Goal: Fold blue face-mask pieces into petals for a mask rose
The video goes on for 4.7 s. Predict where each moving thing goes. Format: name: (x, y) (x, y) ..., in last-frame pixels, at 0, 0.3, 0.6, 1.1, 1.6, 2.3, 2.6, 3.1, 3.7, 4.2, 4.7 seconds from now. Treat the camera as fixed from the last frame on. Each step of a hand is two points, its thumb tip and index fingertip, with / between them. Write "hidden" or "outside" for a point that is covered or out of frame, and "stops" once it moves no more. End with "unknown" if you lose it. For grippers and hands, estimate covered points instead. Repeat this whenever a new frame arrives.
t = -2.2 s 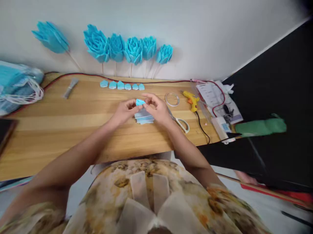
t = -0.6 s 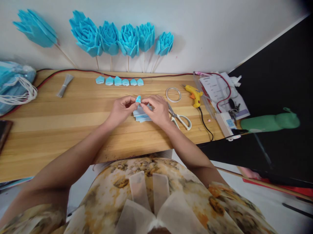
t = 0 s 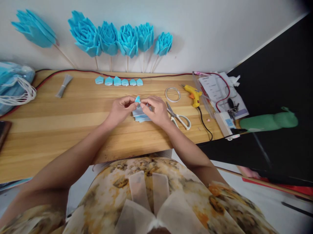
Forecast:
right hand: (141, 105)/(140, 107) (147, 100)/(145, 103) (148, 97)/(146, 100) (144, 100)/(141, 101) (147, 100)/(141, 100) (145, 102)/(139, 102) (142, 105)/(137, 102) (144, 100)/(140, 94) (143, 100)/(140, 92) (142, 103)/(139, 93) (144, 100)/(140, 92)

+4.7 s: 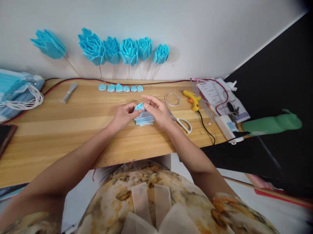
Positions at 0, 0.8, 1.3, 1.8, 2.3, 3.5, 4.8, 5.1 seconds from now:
folded blue mask petal: (139, 107) (135, 105) (136, 105) (139, 105) (140, 104) (141, 107) (139, 102) (148, 90)
left hand: (144, 111)/(138, 114) (143, 107)/(138, 109) (142, 108)/(139, 109) (142, 109)/(136, 112) (141, 107)/(136, 109) (144, 112)/(137, 114) (139, 104)/(135, 107) (135, 103)/(135, 103)
right hand: (143, 104)/(140, 97) (143, 105)/(140, 106) (141, 106)/(139, 106) (145, 101)/(143, 103) (143, 103)/(144, 108) (144, 101)/(145, 106) (141, 105)/(143, 107) (150, 93)/(150, 91)

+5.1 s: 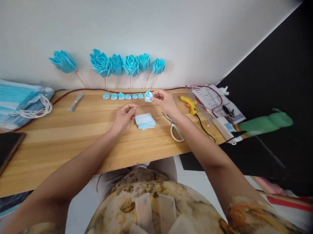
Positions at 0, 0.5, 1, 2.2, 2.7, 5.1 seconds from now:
left hand: (138, 108)/(137, 109) (136, 109)/(137, 109) (137, 109)/(137, 109) (135, 108)/(138, 110) (145, 117)/(143, 122) (137, 116)/(138, 118)
right hand: (151, 100)/(151, 97) (148, 91)/(148, 91) (150, 99)/(149, 96) (152, 115)/(151, 117) (153, 122)/(150, 123) unknown

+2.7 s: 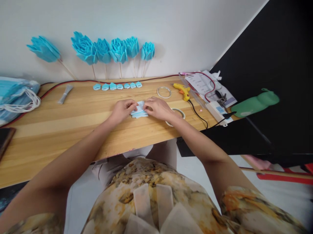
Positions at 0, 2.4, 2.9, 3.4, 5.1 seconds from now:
left hand: (137, 105)/(137, 110) (130, 105)/(132, 107) (131, 105)/(133, 105) (130, 107)/(130, 107) (127, 104)/(126, 108)

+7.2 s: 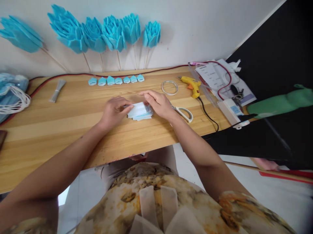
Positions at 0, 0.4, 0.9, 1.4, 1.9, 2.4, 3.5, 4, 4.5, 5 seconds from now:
white and blue mask piece: (138, 109) (136, 108) (120, 97) (125, 102) (124, 104) (124, 105) (126, 106) (127, 102) (128, 99) (123, 96)
left hand: (134, 106)/(133, 109) (132, 105)/(132, 108) (115, 94)/(114, 99) (121, 97)/(118, 99) (124, 98)/(122, 99) (129, 104)/(125, 96) (130, 105)/(129, 95) (128, 104)/(122, 87) (129, 101)/(128, 110) (123, 99)/(123, 107)
right hand: (145, 94)/(138, 95) (144, 94)/(140, 104) (146, 95)/(148, 102) (149, 91)/(146, 89) (133, 106)/(133, 104) (134, 107)/(135, 107) (134, 104)/(133, 101) (135, 106)/(130, 86) (133, 104)/(130, 84) (154, 94)/(150, 82)

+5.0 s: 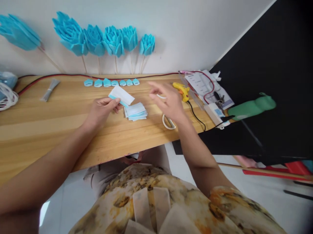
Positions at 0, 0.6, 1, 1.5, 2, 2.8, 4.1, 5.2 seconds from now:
white and blue mask piece: (122, 96) (122, 96) (122, 98) (118, 97) (114, 109) (112, 111) (107, 100) (107, 100)
white-handled scissors: (169, 121) (177, 115) (177, 113) (176, 117) (177, 115) (179, 113) (142, 127) (139, 125)
thin white tape roll: (161, 94) (161, 94) (161, 94) (155, 90) (123, 101) (127, 96) (131, 98) (132, 100)
left hand: (121, 100)/(120, 107) (120, 99)/(120, 106) (121, 99)/(120, 107) (117, 97)/(115, 106) (120, 100)/(125, 101) (118, 99)/(119, 108) (121, 106)/(128, 112) (121, 115)/(128, 118)
right hand: (151, 95)/(147, 84) (176, 118)/(178, 109) (176, 107)/(176, 102) (156, 95)/(155, 96) (130, 100)/(129, 100) (182, 116)/(184, 111) (147, 130)/(129, 127) (148, 126)/(124, 125)

